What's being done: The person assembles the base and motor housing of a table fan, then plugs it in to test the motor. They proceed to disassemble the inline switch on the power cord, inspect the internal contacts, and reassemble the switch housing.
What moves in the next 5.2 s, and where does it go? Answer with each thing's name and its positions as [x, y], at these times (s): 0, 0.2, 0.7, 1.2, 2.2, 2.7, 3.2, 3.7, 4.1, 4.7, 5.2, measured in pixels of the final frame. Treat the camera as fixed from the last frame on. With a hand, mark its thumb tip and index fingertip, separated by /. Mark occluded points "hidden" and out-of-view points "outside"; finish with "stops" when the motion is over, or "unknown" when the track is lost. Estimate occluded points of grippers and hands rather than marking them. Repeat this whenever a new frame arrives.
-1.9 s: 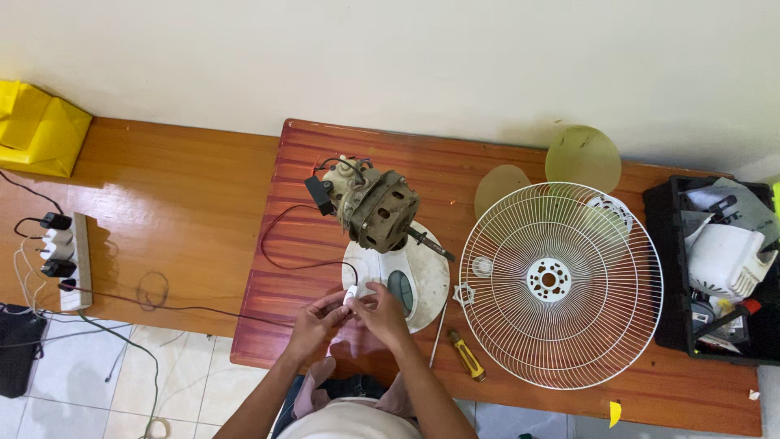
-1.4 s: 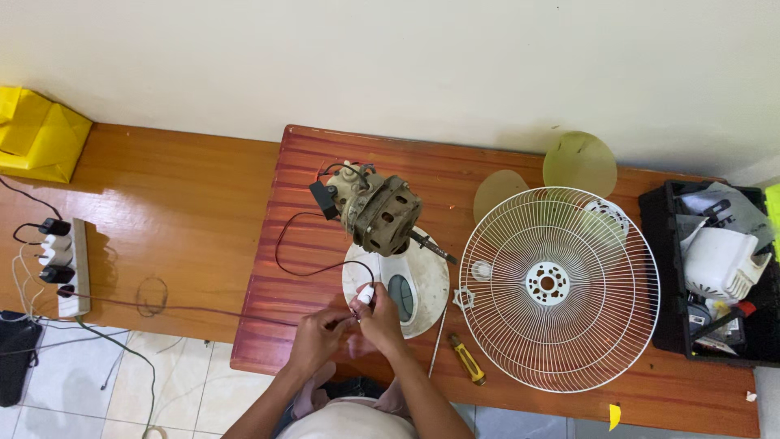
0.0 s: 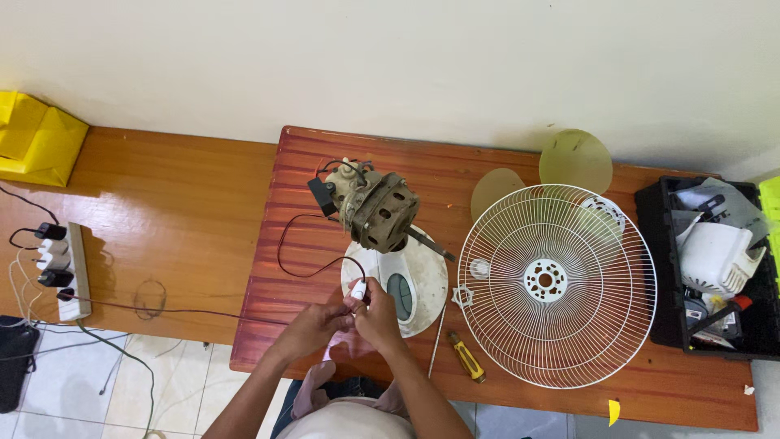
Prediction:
white inline switch on power cord: [358, 291] [357, 290] [356, 289] [362, 291] [359, 286] [354, 284] [356, 285] [353, 287] [356, 288] [327, 280] [326, 270]
strip of black electrical tape: hidden hidden hidden hidden [343, 299] [346, 300] [343, 302] [343, 302] [344, 303] [316, 291] [314, 280]
left hand: [348, 323]/[355, 315] [343, 319]/[349, 322] [341, 321]/[348, 325] [344, 319]/[346, 314] [342, 312]/[348, 300] [343, 313]/[346, 296] [341, 312]/[346, 302] [341, 312]/[346, 307] [342, 315]/[345, 308] [327, 298]/[319, 277] [309, 292]/[312, 269]
right hand: [347, 298]/[352, 288] [345, 296]/[351, 287] [343, 294]/[347, 285] [349, 299]/[353, 284] [347, 290]/[352, 270] [340, 289]/[343, 280] [340, 289]/[343, 282] [353, 276]/[342, 284] [342, 293]/[345, 280] [335, 289]/[346, 284] [334, 313]/[324, 285]

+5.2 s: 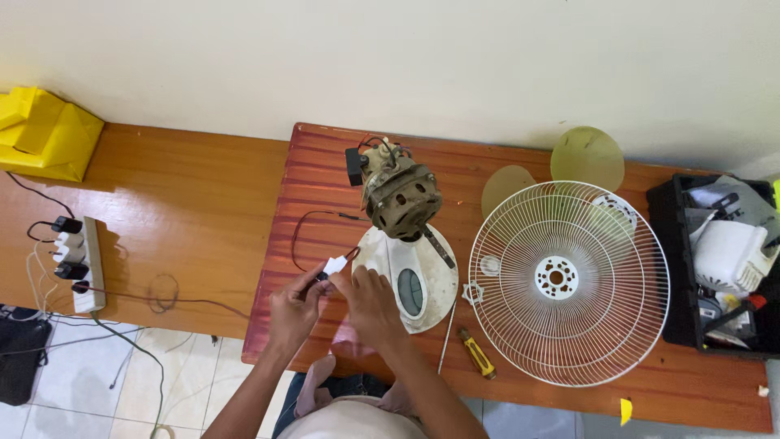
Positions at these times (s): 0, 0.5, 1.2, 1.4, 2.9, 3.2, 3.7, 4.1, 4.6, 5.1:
white inline switch on power cord: [334, 266] [334, 291] [330, 305] [329, 305] [333, 308] [332, 306] [330, 303] stops
strip of black electrical tape: [322, 276] [327, 295] hidden hidden [328, 301] [328, 304] [328, 303] [326, 305] [324, 302] [323, 295]
left hand: [317, 287]/[320, 265] [326, 299]/[326, 284] [324, 295]/[337, 295] [322, 297]/[335, 293] [321, 283]/[342, 283] [323, 285]/[342, 286] [338, 303]/[346, 275] [344, 294]/[350, 292] [337, 290]/[344, 284] [327, 305]/[334, 285]
right hand: [342, 309]/[333, 280] [336, 289]/[337, 279] [324, 304]/[315, 304] [324, 303]/[316, 295] [337, 291]/[320, 295] [337, 295]/[323, 293] [334, 297]/[323, 296] [337, 300]/[328, 297] [331, 295]/[322, 296] [332, 299]/[319, 285]

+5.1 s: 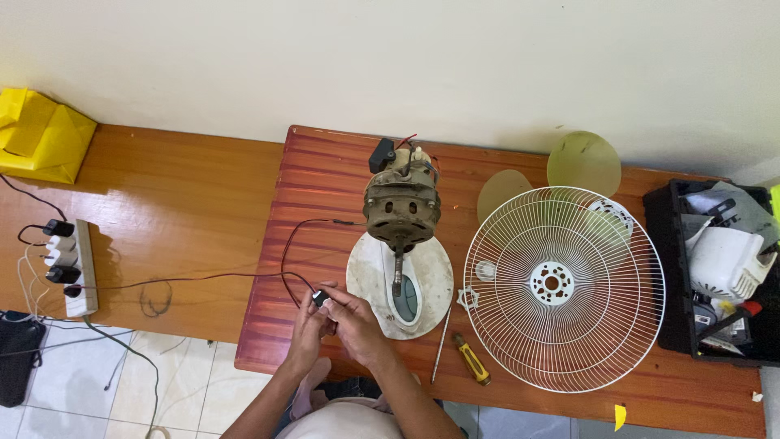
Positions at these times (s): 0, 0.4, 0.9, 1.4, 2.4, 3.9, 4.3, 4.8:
white inline switch on power cord: [324, 304] [323, 304] [322, 303] [319, 306] [323, 300] [320, 302] [319, 304] [319, 325]
strip of black electrical tape: [319, 298] [317, 298] [316, 296] [311, 300] [315, 293] [306, 295] [307, 299] [306, 310]
left hand: [324, 307]/[331, 287] [316, 306]/[328, 291] [306, 312]/[292, 289] [307, 315]/[301, 303] [307, 309]/[307, 296] [306, 307]/[304, 305] [298, 301]/[303, 301] [315, 301]/[320, 294]
right hand: [328, 302]/[315, 287] [325, 304]/[312, 290] [321, 307]/[315, 283] [318, 312]/[312, 286] [324, 305]/[317, 282] [319, 313]/[316, 287] [323, 309]/[314, 297] [318, 332]/[307, 318]

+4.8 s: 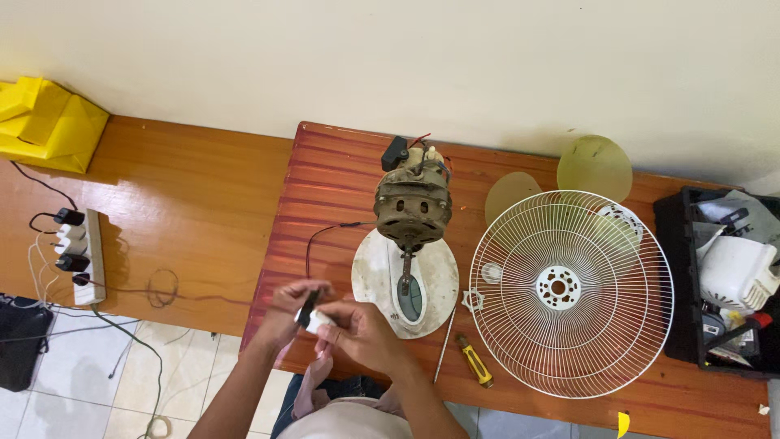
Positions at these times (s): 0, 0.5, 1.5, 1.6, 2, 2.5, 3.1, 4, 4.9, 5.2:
white inline switch on power cord: [321, 323] [321, 328] [313, 307] [312, 311] [322, 303] [327, 298] [325, 302] [330, 312] stops
strip of black electrical tape: [307, 309] [306, 318] [298, 319] [295, 324] [304, 323] [316, 321] [314, 326] [311, 334] stops
left hand: [316, 300]/[321, 292] [291, 316]/[296, 289] [308, 344]/[273, 318] [307, 344]/[272, 322] [309, 343]/[283, 326] [312, 343]/[302, 329] [318, 345]/[301, 334] [301, 350]/[282, 337] [308, 353]/[287, 341] [304, 347]/[288, 335]
right hand: [319, 330]/[309, 316] [321, 342]/[317, 319] [322, 306]/[309, 297] [318, 307]/[305, 304] [324, 302]/[317, 294] [329, 296]/[320, 292] [328, 301]/[319, 292] [322, 321]/[318, 302] stops

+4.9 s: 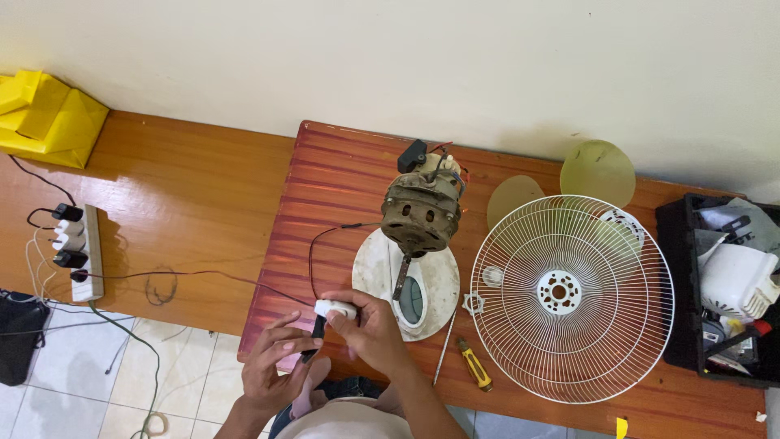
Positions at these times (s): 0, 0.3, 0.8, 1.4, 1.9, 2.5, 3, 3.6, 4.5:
white inline switch on power cord: [335, 310] [331, 310] [323, 316] [321, 321] [313, 326] [314, 330] [312, 329] [308, 368] [304, 360]
strip of black electrical tape: [317, 333] [313, 332] [301, 333] [294, 340] [286, 340] [290, 324] [280, 332] [280, 366] [284, 358]
left hand: [312, 351]/[291, 339] [307, 345]/[292, 333] [297, 322]/[281, 315] [295, 346]/[260, 330] [280, 333]/[263, 319] [293, 319]/[268, 291] [295, 332]/[245, 312] [281, 351]/[260, 338] [281, 348]/[265, 326]
right hand: [331, 317]/[324, 301] [325, 317]/[320, 300] [314, 324]/[309, 306] [316, 333]/[316, 303] [326, 347]/[312, 315] [332, 345]/[313, 320] [302, 346]/[304, 318] [301, 356]/[292, 353] [304, 351]/[291, 348]

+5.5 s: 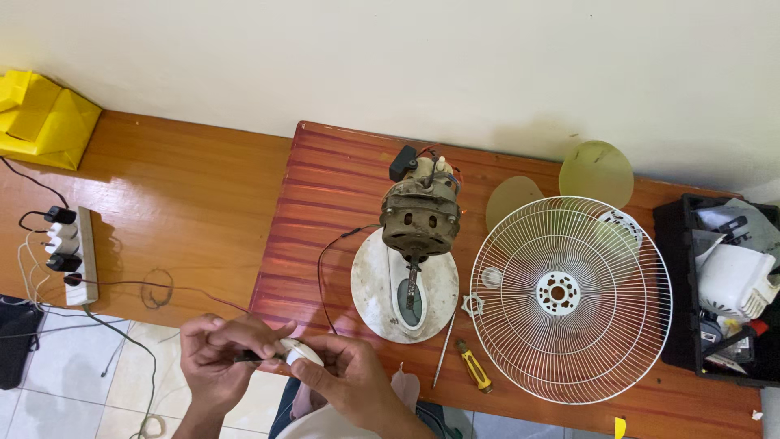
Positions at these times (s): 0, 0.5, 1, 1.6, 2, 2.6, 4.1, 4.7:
white inline switch on power cord: [301, 355] [310, 355] [317, 346] [298, 347] [294, 319] [282, 309] [308, 313] [327, 313]
strip of black electrical tape: [250, 356] [261, 376] [294, 367] [282, 371] [285, 355] [287, 334] hidden hidden
left hand: [267, 351]/[224, 318] [274, 370]/[230, 346] [277, 418]/[278, 392] [278, 357]/[287, 318] [282, 335]/[284, 313] [268, 327]/[267, 310] [273, 325]/[259, 295] [307, 321]/[311, 303]
right hand: [298, 363]/[286, 348] [301, 360]/[300, 345] [304, 351]/[300, 339] [289, 367]/[292, 335] [294, 341]/[303, 293] [297, 349]/[296, 344] [299, 325]/[309, 303] [316, 326]/[325, 307]

